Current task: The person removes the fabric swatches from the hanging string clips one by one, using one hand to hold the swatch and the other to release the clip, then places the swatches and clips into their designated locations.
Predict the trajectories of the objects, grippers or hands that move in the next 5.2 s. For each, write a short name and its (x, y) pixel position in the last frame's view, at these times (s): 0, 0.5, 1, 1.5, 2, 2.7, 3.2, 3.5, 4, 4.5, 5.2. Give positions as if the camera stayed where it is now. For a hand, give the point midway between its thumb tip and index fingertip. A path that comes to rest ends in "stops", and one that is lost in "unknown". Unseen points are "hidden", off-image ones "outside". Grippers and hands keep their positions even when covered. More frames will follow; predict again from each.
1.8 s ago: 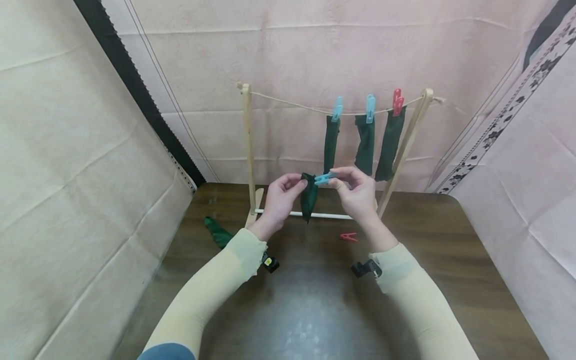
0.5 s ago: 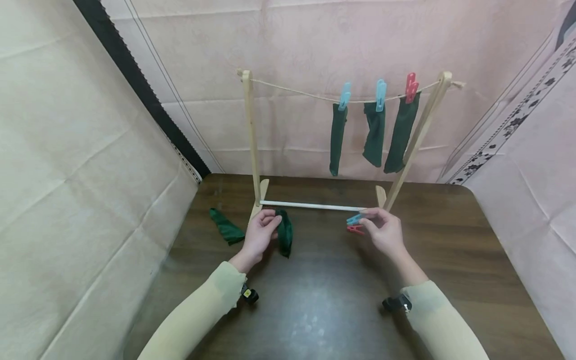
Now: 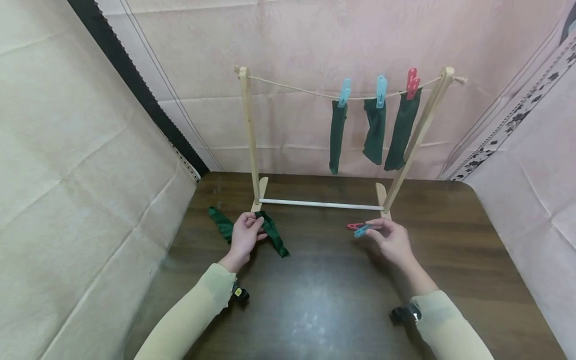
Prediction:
dark green fabric swatch: (274, 235) (274, 234) (278, 232) (279, 229) (279, 246) stops
blue clothespin: (362, 231) (363, 235) (364, 238) (361, 240) stops
left hand: (259, 218) (255, 224) (257, 223) (261, 215) (258, 212) (257, 203) (257, 200) (258, 196) (262, 193) (260, 187) (265, 178)
right hand: (365, 227) (365, 232) (365, 234) (363, 238) (364, 241) (366, 238) (368, 228) (368, 220) (370, 216) (373, 208) (370, 195)

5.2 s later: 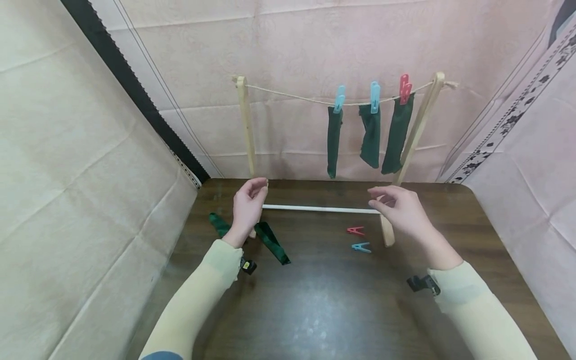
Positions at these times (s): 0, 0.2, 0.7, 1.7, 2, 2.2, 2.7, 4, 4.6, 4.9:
left hand: (264, 183) (268, 179) (281, 168) (298, 154) (303, 151) (305, 147) (320, 128) (328, 112) stops
right hand: (368, 198) (368, 193) (366, 183) (360, 172) (358, 168) (357, 162) (354, 117) (334, 91) (334, 95) (335, 98)

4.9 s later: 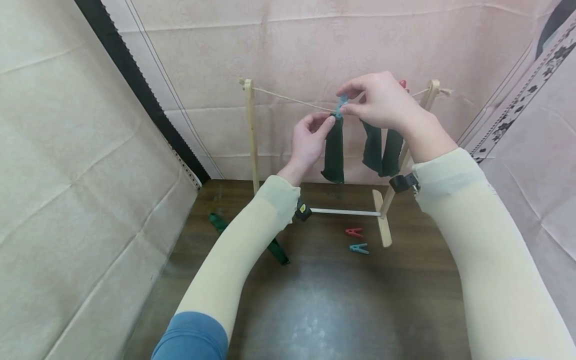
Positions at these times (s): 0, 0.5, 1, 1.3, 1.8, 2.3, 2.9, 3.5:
blue clothespin: (340, 108) (341, 106) (341, 109) (341, 107) (341, 110) (342, 109) (344, 101) (342, 95)
right hand: (337, 102) (339, 101) (339, 103) (339, 102) (338, 100) (341, 99) (346, 93) (343, 89)

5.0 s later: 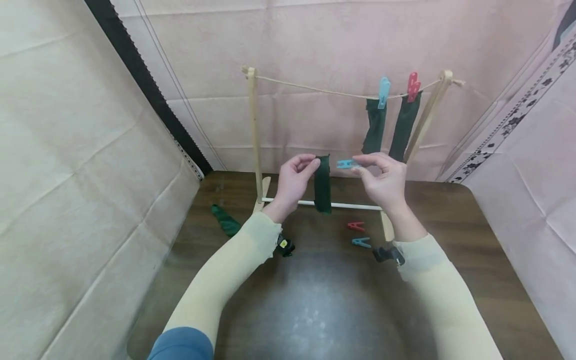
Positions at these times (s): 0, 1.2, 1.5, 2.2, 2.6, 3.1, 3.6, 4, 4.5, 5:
dark green fabric swatch: (322, 184) (309, 217) (309, 221) (296, 225) (293, 226) stops
blue clothespin: (347, 164) (347, 198) (350, 200) (354, 210) (354, 214) (357, 219) (363, 227) (371, 230) (377, 236) (384, 244)
left hand: (317, 159) (308, 195) (305, 197) (285, 199) (280, 200) (279, 202) (273, 199) (273, 198) (278, 196) (279, 197)
right hand: (352, 161) (353, 195) (355, 199) (358, 207) (359, 212) (361, 217) (368, 223) (376, 227) (382, 235) (388, 245)

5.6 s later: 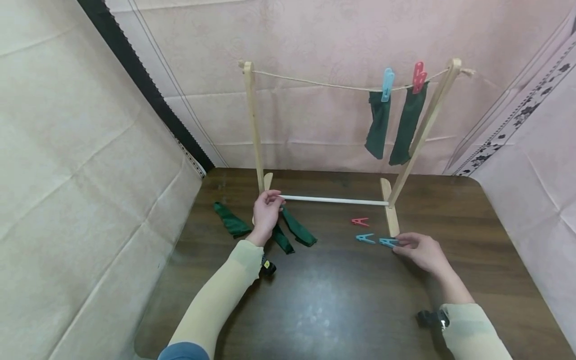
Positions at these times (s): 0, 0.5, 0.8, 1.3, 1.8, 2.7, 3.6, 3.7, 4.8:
left hand: (279, 195) (279, 196) (276, 197) (277, 191) (286, 185) (295, 178) (331, 157) (333, 155) (368, 103)
right hand: (393, 244) (393, 243) (396, 237) (402, 222) (402, 207) (397, 191) (386, 169) (386, 168) (395, 94)

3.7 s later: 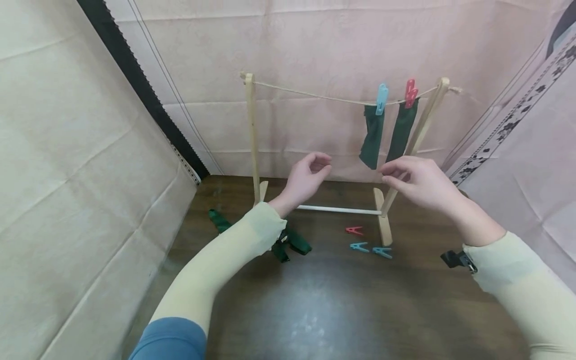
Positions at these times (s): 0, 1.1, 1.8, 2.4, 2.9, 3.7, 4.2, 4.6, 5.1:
left hand: (329, 163) (363, 115) (369, 110) stops
right hand: (380, 177) (389, 107) (383, 80) (379, 85) (376, 88) (377, 94) (379, 95) (382, 94) (386, 87)

